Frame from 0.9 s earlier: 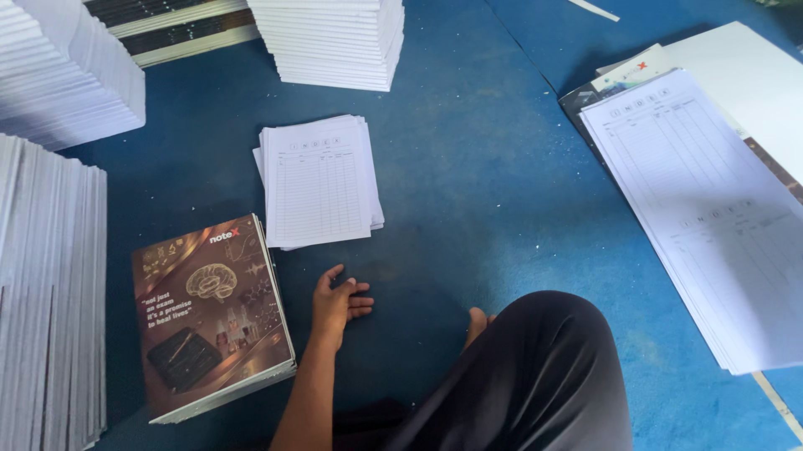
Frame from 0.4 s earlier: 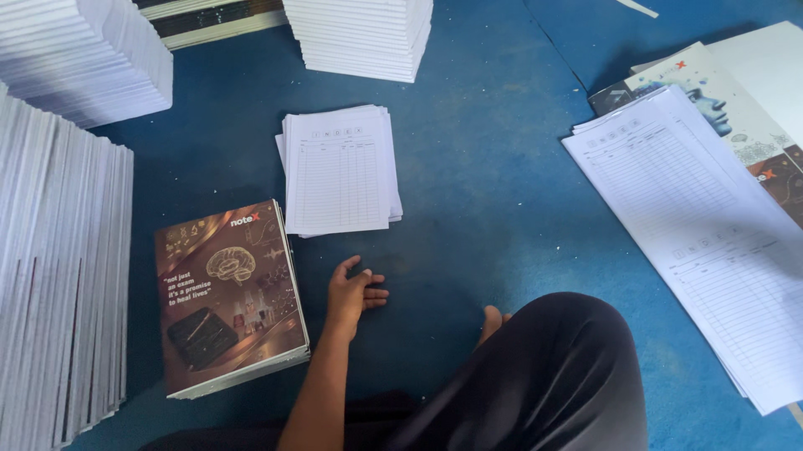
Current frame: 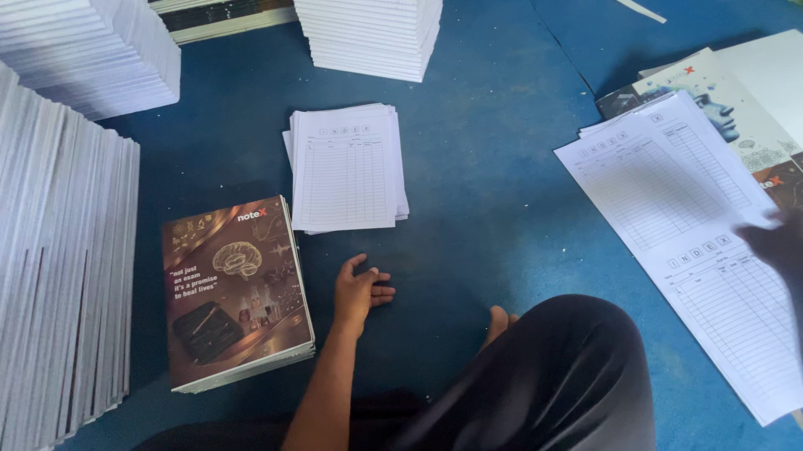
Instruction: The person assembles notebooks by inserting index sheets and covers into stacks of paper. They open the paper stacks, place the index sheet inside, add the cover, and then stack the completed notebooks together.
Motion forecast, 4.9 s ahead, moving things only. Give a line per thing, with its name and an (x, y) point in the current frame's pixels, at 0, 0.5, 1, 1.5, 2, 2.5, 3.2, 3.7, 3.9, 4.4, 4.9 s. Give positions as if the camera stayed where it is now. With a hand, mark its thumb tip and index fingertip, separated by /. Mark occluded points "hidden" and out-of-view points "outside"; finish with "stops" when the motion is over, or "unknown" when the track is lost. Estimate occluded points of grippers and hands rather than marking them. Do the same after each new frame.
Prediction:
small stack of folded index sheets: (346, 169) (346, 169) (349, 167) (346, 165) (349, 164) (355, 167) (354, 168) (363, 189) (370, 208) (376, 235) (372, 245)
left hand: (376, 269)/(365, 256) (353, 210)/(340, 195) (334, 197)/(295, 171) (332, 195)/(292, 179) (331, 187)/(297, 187) (333, 184)/(321, 194) (338, 183)/(326, 193) (346, 213)/(337, 214) (353, 233)/(335, 233) (359, 259)/(331, 259) (364, 266)/(327, 251)
right hand: (713, 225)/(739, 211) (488, 181)/(503, 156) (391, 226)/(418, 193) (387, 225)/(404, 186) (392, 201)/(412, 193) (400, 194)/(416, 196) (401, 197)/(415, 201) (413, 216)/(432, 214) (422, 234)/(439, 235) (427, 262)/(444, 258) (430, 262)/(443, 241)

